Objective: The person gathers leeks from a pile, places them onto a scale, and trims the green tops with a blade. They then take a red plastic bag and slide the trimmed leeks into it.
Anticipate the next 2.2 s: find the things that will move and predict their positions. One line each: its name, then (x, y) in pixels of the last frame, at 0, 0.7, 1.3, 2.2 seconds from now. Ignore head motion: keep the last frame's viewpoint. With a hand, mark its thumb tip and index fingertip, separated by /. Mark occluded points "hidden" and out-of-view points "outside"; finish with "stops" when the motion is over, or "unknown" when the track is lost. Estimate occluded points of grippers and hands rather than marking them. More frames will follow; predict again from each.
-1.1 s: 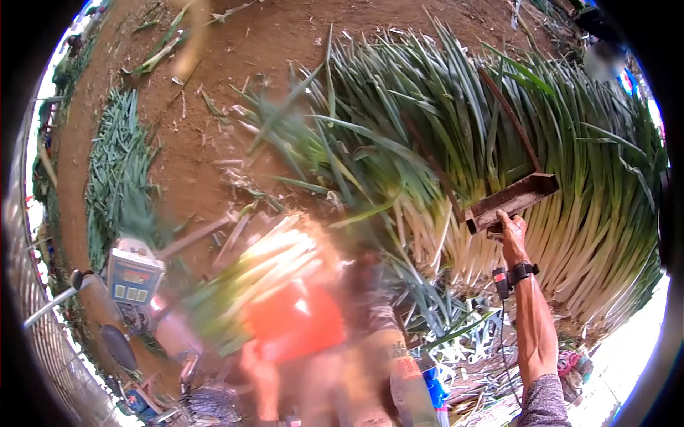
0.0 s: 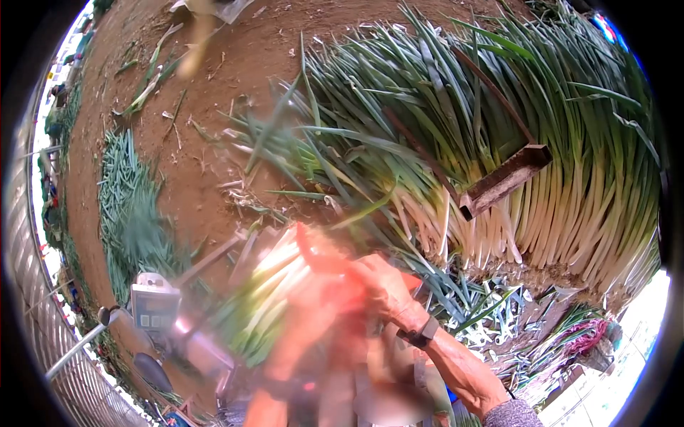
red plastic bag: (333, 283) (322, 212) (326, 216) (317, 246)
left hand: (339, 289)/(339, 280) (252, 220)/(258, 215) (277, 219)/(283, 214) (280, 242)/(284, 239)
right hand: (360, 281)/(355, 268) (416, 232)/(414, 226) (372, 238)/(364, 235) (345, 296)/(348, 296)

